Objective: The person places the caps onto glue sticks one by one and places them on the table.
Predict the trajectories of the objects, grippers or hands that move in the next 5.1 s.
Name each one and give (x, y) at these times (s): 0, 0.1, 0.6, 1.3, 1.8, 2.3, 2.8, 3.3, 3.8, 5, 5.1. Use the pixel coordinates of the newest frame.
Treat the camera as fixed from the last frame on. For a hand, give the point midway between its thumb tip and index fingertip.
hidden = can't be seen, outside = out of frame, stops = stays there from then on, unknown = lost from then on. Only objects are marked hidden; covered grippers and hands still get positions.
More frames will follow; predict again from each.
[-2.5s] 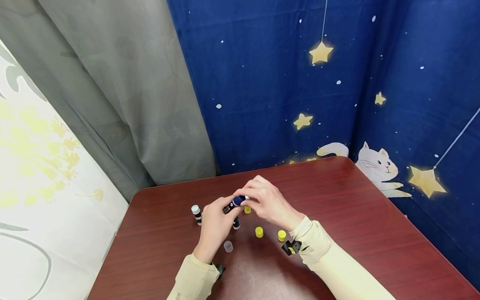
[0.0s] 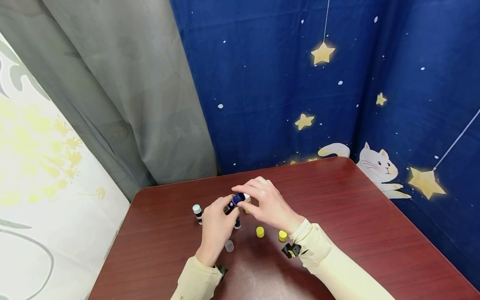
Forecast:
dark blue glue stick: (230, 207) (230, 207) (230, 207) (227, 205) (224, 204) (220, 203) (214, 202) (202, 204) (200, 208) (208, 213) (208, 213)
blue glue stick cap: (239, 199) (238, 199) (238, 199) (235, 197) (231, 196) (224, 195) (217, 193) (204, 195) (201, 201) (209, 208) (209, 208)
left hand: (234, 202) (234, 202) (235, 202) (234, 200) (229, 198) (224, 197) (217, 197) (206, 199) (203, 204) (210, 211) (210, 211)
right hand: (231, 199) (231, 199) (232, 198) (237, 192) (244, 190) (249, 191) (250, 193) (250, 195) stops

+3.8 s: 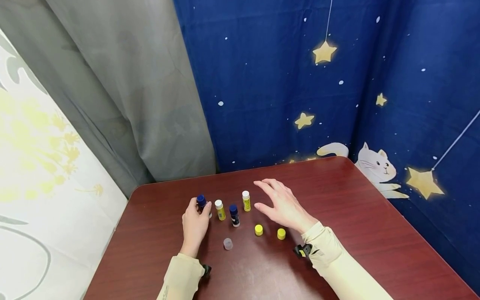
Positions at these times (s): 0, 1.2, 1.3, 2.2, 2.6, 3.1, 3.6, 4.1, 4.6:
dark blue glue stick: (202, 208) (209, 213) (209, 213) (214, 216) (214, 216) (214, 216) (214, 216) (214, 216) hidden
blue glue stick cap: (201, 200) (209, 207) (209, 207) (210, 206) (210, 206) (210, 206) hidden hidden hidden
yellow glue stick: (221, 210) (221, 210) (221, 210) (221, 210) (221, 210) (220, 206) (218, 199) (218, 194) (220, 191)
left hand: (203, 204) (209, 210) (209, 210) (214, 205) (216, 205) (216, 202) (215, 195) (214, 190) (217, 187)

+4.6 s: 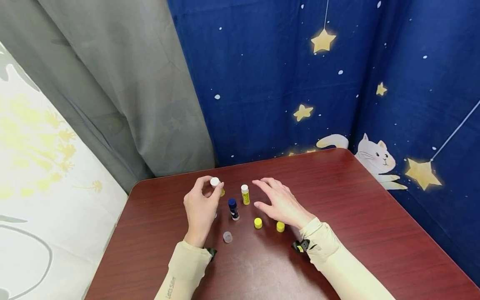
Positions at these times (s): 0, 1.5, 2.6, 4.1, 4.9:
yellow glue stick: (217, 187) (223, 186) (225, 187) (226, 189) (228, 195)
yellow glue stick cap: (258, 223) (258, 223) (258, 223) (258, 217) (262, 195)
left hand: (215, 182) (221, 181) (224, 184) (225, 186) (227, 193)
right hand: (250, 193) (247, 198) (249, 215) (253, 219) (257, 196)

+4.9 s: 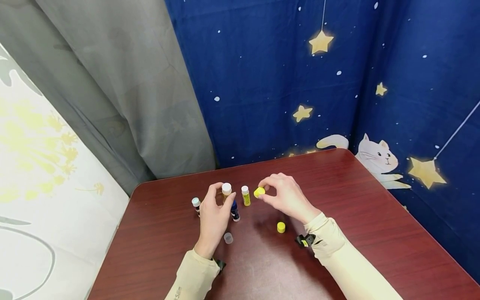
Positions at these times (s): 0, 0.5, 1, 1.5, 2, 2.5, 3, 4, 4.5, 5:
yellow glue stick: (227, 193) (230, 199) (233, 200) (238, 200) (238, 200) (240, 201) (240, 203) stops
yellow glue stick cap: (259, 193) (267, 188) (267, 187) (261, 190) (253, 190) (252, 193) (251, 197) (251, 202) stops
left hand: (226, 190) (230, 196) (234, 197) (239, 198) (241, 198) (240, 199) (243, 201) stops
right hand: (254, 194) (262, 189) (261, 188) (256, 191) (248, 191) (248, 194) (248, 197) stops

